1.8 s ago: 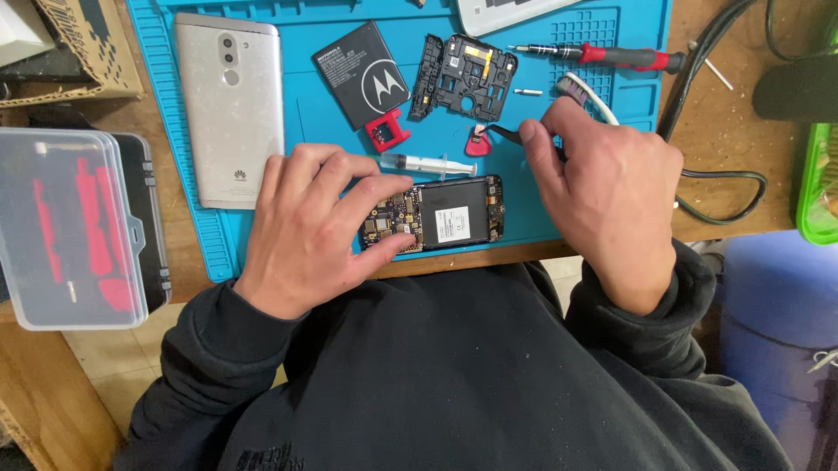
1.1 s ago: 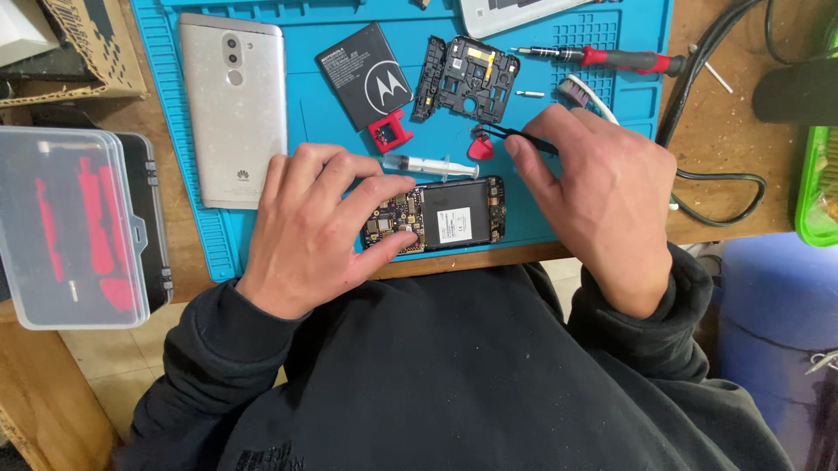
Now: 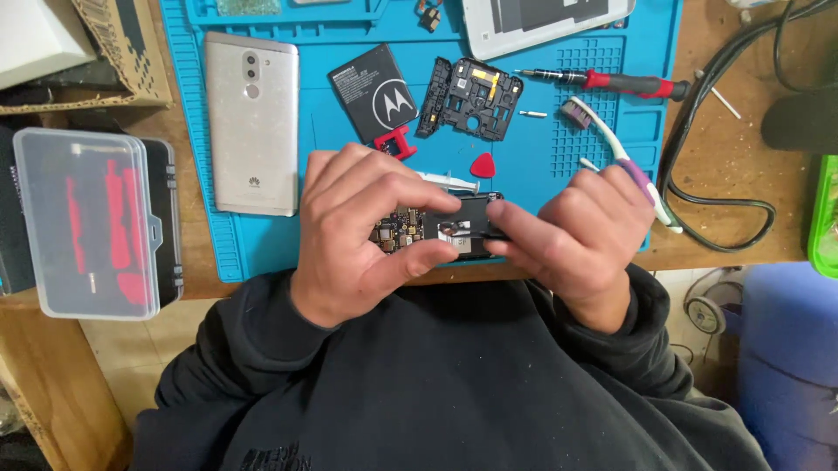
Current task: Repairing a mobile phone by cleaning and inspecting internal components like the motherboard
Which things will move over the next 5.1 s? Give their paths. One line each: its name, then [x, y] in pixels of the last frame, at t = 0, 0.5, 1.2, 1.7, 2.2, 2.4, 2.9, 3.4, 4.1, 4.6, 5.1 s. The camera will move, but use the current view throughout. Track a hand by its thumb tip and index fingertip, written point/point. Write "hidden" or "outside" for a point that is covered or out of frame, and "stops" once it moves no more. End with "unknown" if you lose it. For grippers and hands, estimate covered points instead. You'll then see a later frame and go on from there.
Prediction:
black curved tweezers: [495, 233] [496, 235] [507, 228] [511, 246] [492, 248] [487, 249] [483, 247] [491, 241] [490, 237] [479, 230] [482, 227]
small phone camera module: [446, 229] [439, 224] [424, 215] [433, 243] [447, 243] [449, 247] [456, 249] [451, 237] [455, 227] [452, 231] [442, 232]
left hand: [454, 254]/[447, 210] [445, 232]/[448, 215] [426, 219]/[433, 198] [436, 253]/[452, 230] [445, 253]/[465, 232] [445, 253]/[465, 231] [448, 250]/[470, 230] [454, 240]/[466, 223] [454, 234]/[463, 211] [452, 241]/[463, 217] [441, 242]/[450, 222]
right hand: [492, 243]/[492, 202] [487, 243]/[490, 201] [496, 244]/[494, 207] [501, 262]/[477, 235] [508, 249]/[479, 244] [504, 246]/[479, 244] [498, 243]/[478, 243] [483, 262]/[468, 237] [464, 251]/[456, 220] [497, 244]/[456, 228] [504, 227]/[480, 223]

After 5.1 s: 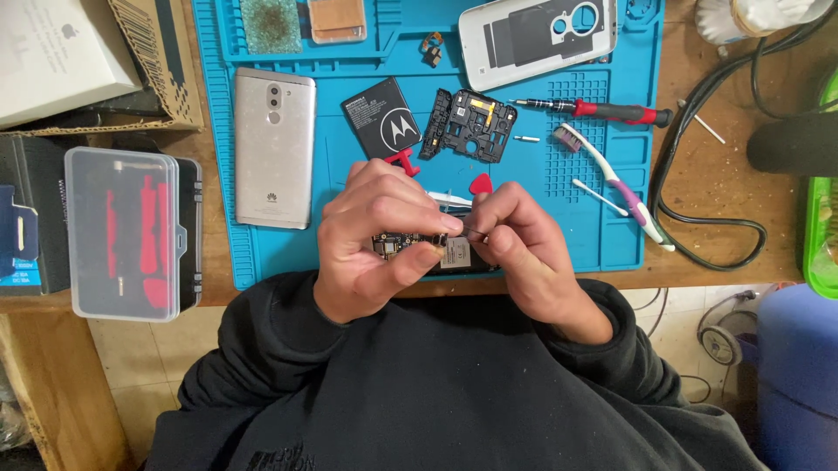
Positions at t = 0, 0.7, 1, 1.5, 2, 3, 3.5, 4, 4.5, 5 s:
black curved tweezers: [479, 238] [480, 235] [475, 239] [472, 237] [473, 236] [466, 242] [464, 255] [463, 264] hidden hidden
small phone camera module: [441, 241] [444, 230] [450, 236] [452, 233] [457, 233] [455, 236] [451, 247] [451, 255] [452, 262] [459, 268]
left hand: [439, 247]/[448, 231] [440, 238]/[450, 220] [447, 240]/[461, 221] [451, 234]/[459, 215] [453, 235]/[462, 212] [455, 244]/[456, 220] [454, 258]/[448, 225] [461, 269]/[448, 234] [466, 274]/[452, 246] [464, 280]/[465, 252]
right hand: [499, 237]/[478, 236] [497, 231]/[476, 239] [491, 234]/[475, 242] [487, 230]/[471, 237] [486, 228]/[478, 243] [480, 252]/[473, 255] [480, 258]/[465, 269] [478, 264]/[465, 280] [477, 268]/[468, 283] [459, 285]/[458, 278]

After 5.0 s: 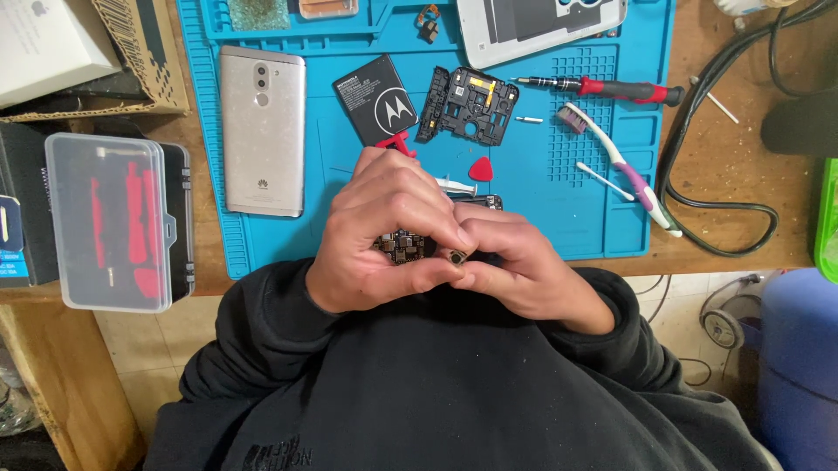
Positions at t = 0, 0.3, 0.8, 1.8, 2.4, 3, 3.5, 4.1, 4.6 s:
black curved tweezers: hidden hidden [458, 246] [448, 229] [448, 236] [445, 249] [448, 249] [447, 251] [439, 248]
small phone camera module: [457, 258] [458, 263] [517, 254] [492, 237] [490, 243] [492, 255] [495, 253] [496, 256] [486, 256]
cotton swab with blue stem: [605, 181] [605, 181] [605, 181] [605, 181] [608, 184] [568, 246] [565, 272] [556, 272] [589, 251]
left hand: [461, 271]/[462, 241] [459, 277]/[465, 251] [464, 265]/[461, 212] [470, 239]/[468, 219] [470, 239]/[468, 224] [469, 248]/[469, 233] [471, 244]/[472, 232] [472, 248]/[472, 235] [463, 254]/[464, 236]
right hand: [457, 275]/[456, 267] [456, 283]/[462, 269] [477, 262]/[473, 238] [488, 249]/[493, 216] [589, 184]/[605, 191] [578, 249]/[591, 234] [556, 275]/[593, 265] [544, 273]/[584, 267] [588, 257]/[613, 249]

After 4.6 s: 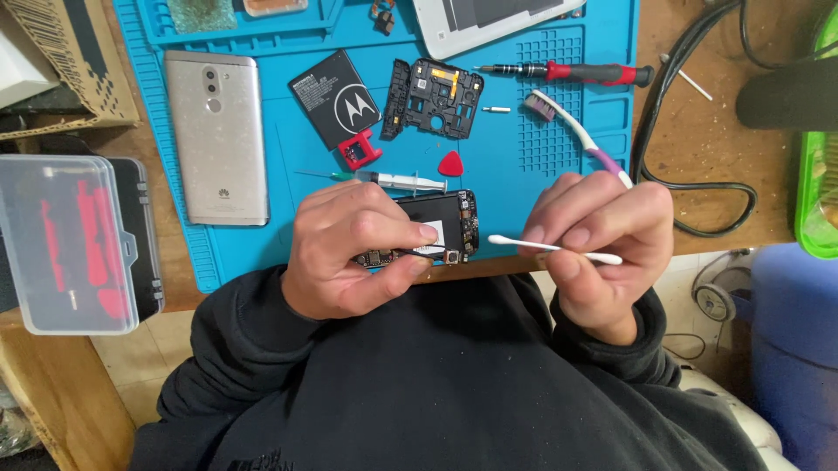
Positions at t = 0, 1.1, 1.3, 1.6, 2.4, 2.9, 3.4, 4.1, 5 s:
cotton swab with blue stem: [554, 249] [500, 250] [498, 251] [496, 252] [500, 252] [501, 256] stops
right hand: [552, 255]/[577, 245] [488, 252]/[509, 244] [487, 256]/[509, 244] [487, 255]/[508, 245] [488, 258]/[510, 249] stops

